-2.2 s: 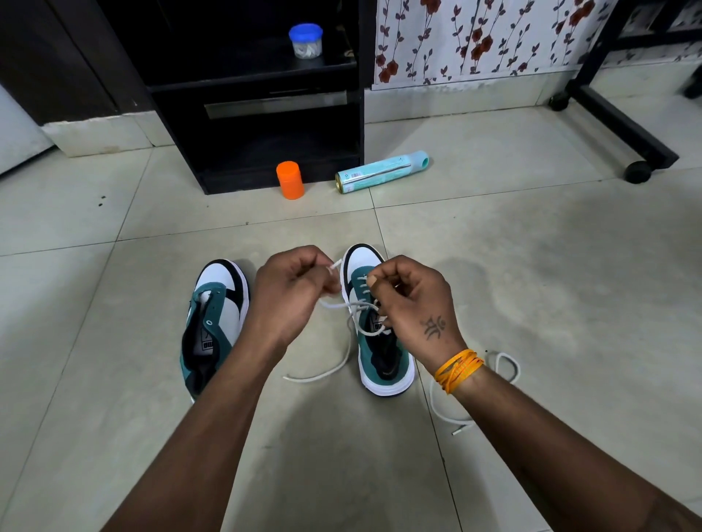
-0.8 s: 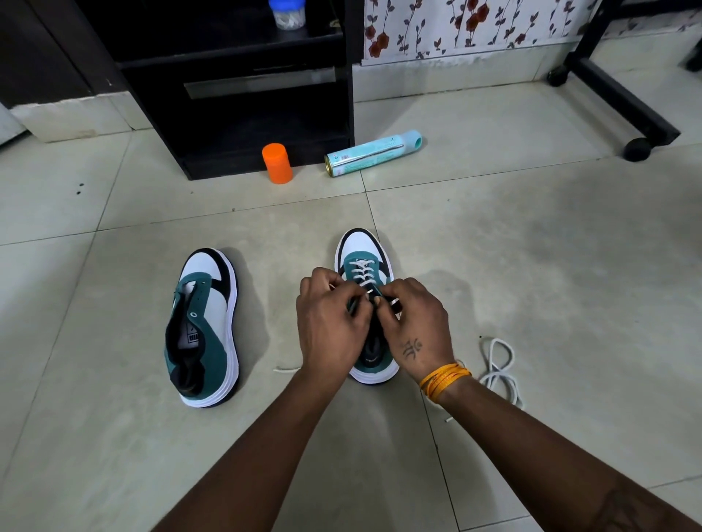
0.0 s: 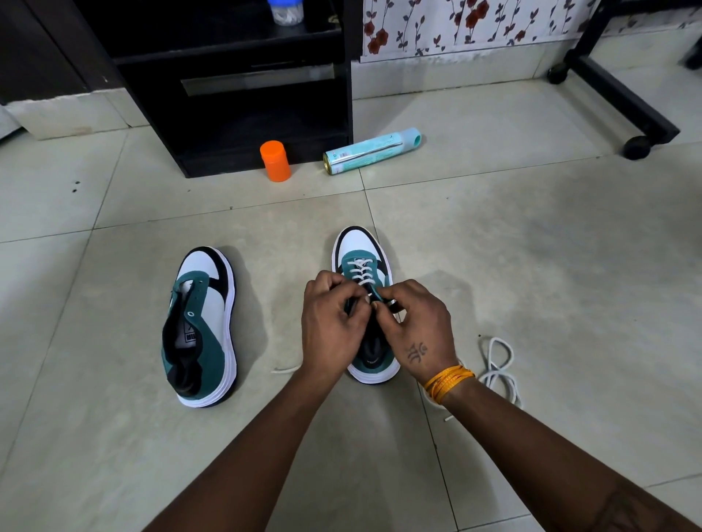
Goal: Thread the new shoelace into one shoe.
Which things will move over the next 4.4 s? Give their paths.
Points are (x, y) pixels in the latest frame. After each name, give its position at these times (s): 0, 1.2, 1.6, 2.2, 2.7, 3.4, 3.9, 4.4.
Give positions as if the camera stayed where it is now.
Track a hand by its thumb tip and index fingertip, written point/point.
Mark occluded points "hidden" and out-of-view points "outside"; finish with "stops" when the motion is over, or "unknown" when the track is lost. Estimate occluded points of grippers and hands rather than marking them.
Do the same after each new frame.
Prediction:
left hand: (360, 300)/(365, 297) (356, 317)/(340, 347) (358, 318)/(340, 348) (353, 318)/(338, 346) (343, 301)/(344, 294) (328, 279)/(335, 283) (331, 247)/(348, 235) (306, 232)/(308, 247)
right hand: (379, 304)/(378, 298) (390, 295)/(386, 290) (404, 305)/(400, 289) (394, 298)/(392, 289) (390, 295)/(389, 290) (395, 287)/(387, 285) (403, 251)/(388, 252) (403, 228)/(410, 238)

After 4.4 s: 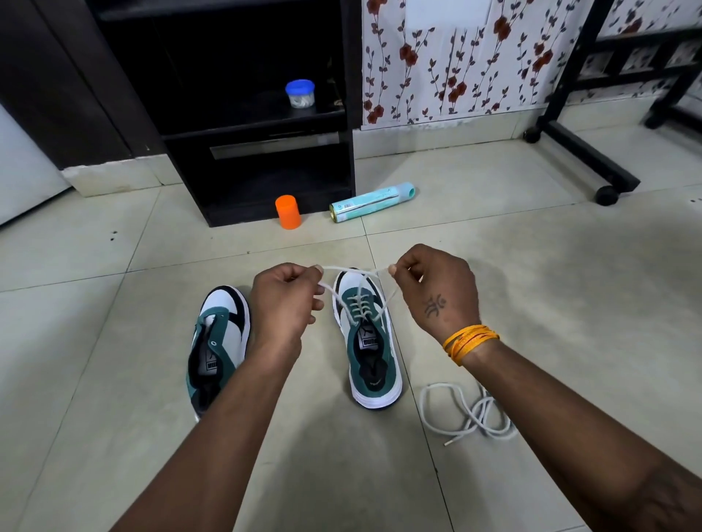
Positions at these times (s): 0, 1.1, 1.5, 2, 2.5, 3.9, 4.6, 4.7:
white shoelace: (361, 298) (361, 293) (366, 296) (362, 304) (361, 301) (362, 313) stops
left hand: (316, 270)/(318, 282) (349, 303)/(359, 302) (355, 300)/(357, 283) (349, 301)/(353, 307) (322, 298)/(329, 306) (343, 316)/(344, 318) (330, 308)/(335, 311) (332, 293)/(340, 296)
right hand: (396, 266)/(402, 274) (364, 279)/(369, 292) (371, 274)/(370, 292) (370, 298)/(370, 300) (390, 291)/(389, 306) (381, 316)/(384, 321) (384, 304)/(376, 308) (381, 295)/(374, 299)

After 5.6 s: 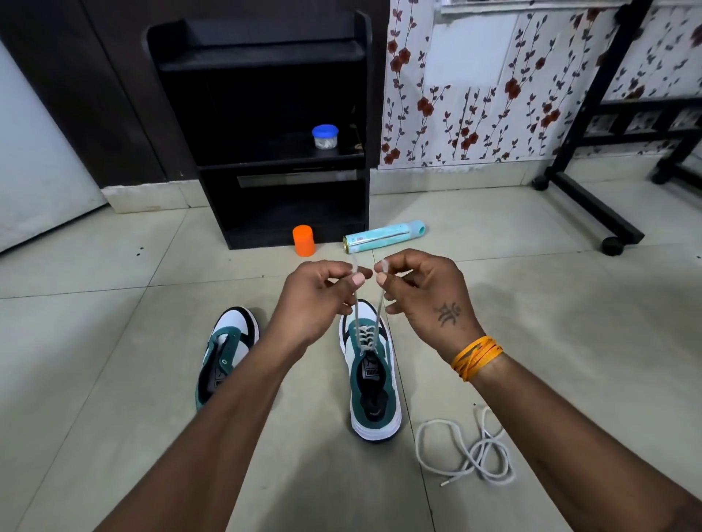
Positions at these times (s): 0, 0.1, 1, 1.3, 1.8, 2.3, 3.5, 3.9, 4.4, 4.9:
white shoelace: (367, 329) (367, 327) (366, 323) (365, 322) (366, 340) (366, 347) (366, 347) (367, 347) (367, 348) (361, 349)
left hand: (357, 275)/(366, 275) (360, 275)/(366, 266) (362, 241)/(362, 238) (365, 237)/(367, 237) (347, 278)/(348, 279) (331, 370)/(334, 380) (330, 315)/(342, 320) (336, 328)/(325, 343) (332, 335)/(322, 341) (366, 341)/(365, 345)
right hand: (381, 272)/(379, 270) (381, 267)/(376, 265) (382, 239)/(381, 238) (377, 235)/(380, 237) (396, 278)/(395, 280) (406, 343)/(405, 333) (397, 344)/(399, 339) (402, 337)/(387, 326) (396, 342)/(394, 336) (375, 355)/(368, 354)

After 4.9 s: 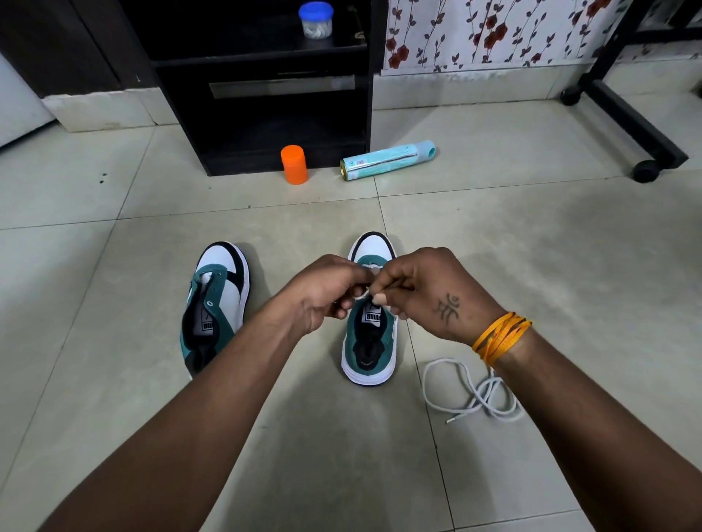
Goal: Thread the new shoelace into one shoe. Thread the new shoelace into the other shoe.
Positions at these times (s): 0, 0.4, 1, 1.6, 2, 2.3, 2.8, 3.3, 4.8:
white shoelace: (478, 395) (478, 395) (478, 395) (478, 395) (478, 395) (478, 395) (478, 395) (478, 395) (474, 336)
left hand: (371, 281)/(371, 286) (371, 280)/(368, 291) (362, 282)/(365, 276) (369, 284)/(373, 290) (342, 291)/(351, 295) (340, 296)/(349, 299) (370, 309)/(363, 297) (354, 289)/(367, 276) (455, 340)/(457, 336)
right hand: (383, 297)/(374, 296) (375, 271)/(377, 276) (381, 287)/(376, 271) (383, 287)/(384, 282) (410, 291)/(408, 292) (409, 304)/(405, 303) (391, 299)/(387, 294) (409, 296)/(404, 288) (478, 335)/(481, 329)

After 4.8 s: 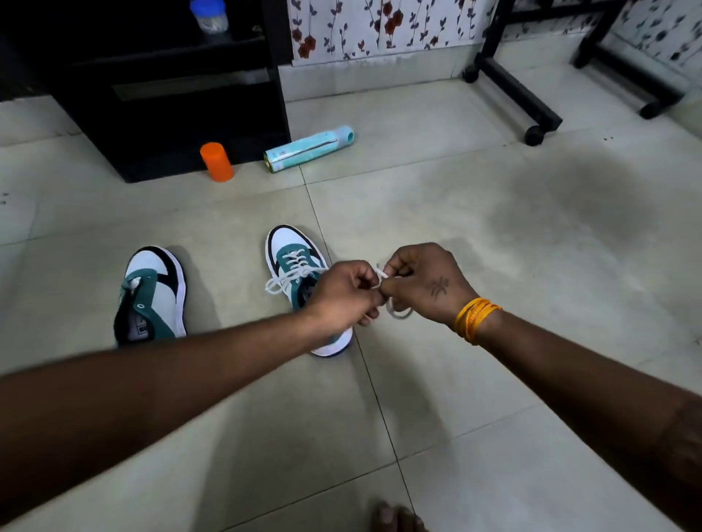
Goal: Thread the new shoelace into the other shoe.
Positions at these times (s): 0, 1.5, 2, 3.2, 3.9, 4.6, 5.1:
teal and white sneaker: (149, 310) (149, 310) (149, 310) (149, 345) (155, 357) stops
white shoelace: (386, 291) (180, 280) (186, 279) (197, 282) (200, 339) (217, 298) (218, 297)
left hand: (375, 298)/(374, 294) (185, 256)/(179, 261) (179, 267)/(174, 266) (148, 325)/(130, 304) (141, 317)/(134, 333) (123, 324)/(139, 317) (123, 315)/(127, 319)
right hand: (389, 290)/(391, 284) (193, 267)/(186, 266) (202, 265)/(193, 271) (169, 302)/(171, 307) (179, 285)/(177, 287) (147, 313)/(147, 317) (151, 313)/(143, 312)

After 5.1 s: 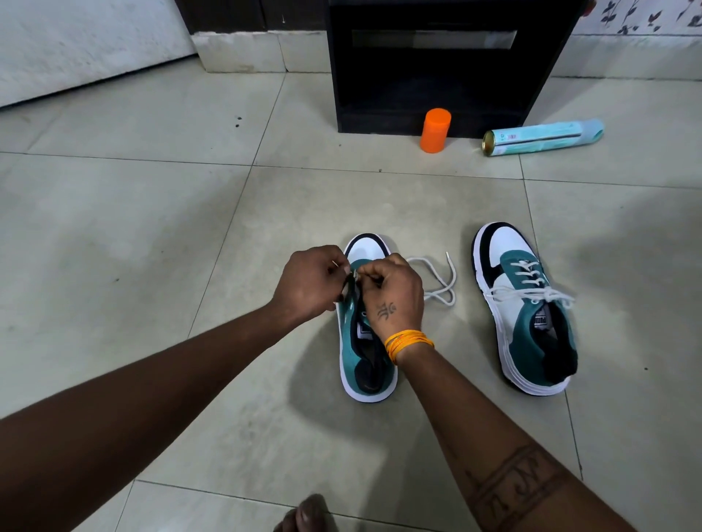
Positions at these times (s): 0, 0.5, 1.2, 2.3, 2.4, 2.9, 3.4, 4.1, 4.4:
white shoelace: (434, 285) (370, 277) (370, 274) (365, 273) (364, 274) (385, 275) (385, 267) (360, 271) (362, 275)
left hand: (344, 271)/(347, 277) (297, 296)/(295, 298) (306, 296)/(305, 289) (325, 281)/(324, 282) (330, 279)/(329, 271) (371, 289)/(348, 294) (385, 274)/(399, 260) (354, 264)/(350, 271) (345, 272)/(362, 256)
right hand: (364, 277)/(357, 274) (367, 303)/(364, 291) (369, 307)/(367, 290) (376, 305)/(370, 289) (374, 302)/(368, 288) (396, 278)/(393, 281) (401, 265)/(395, 261) (385, 269)/(385, 265) (381, 271)/(379, 267)

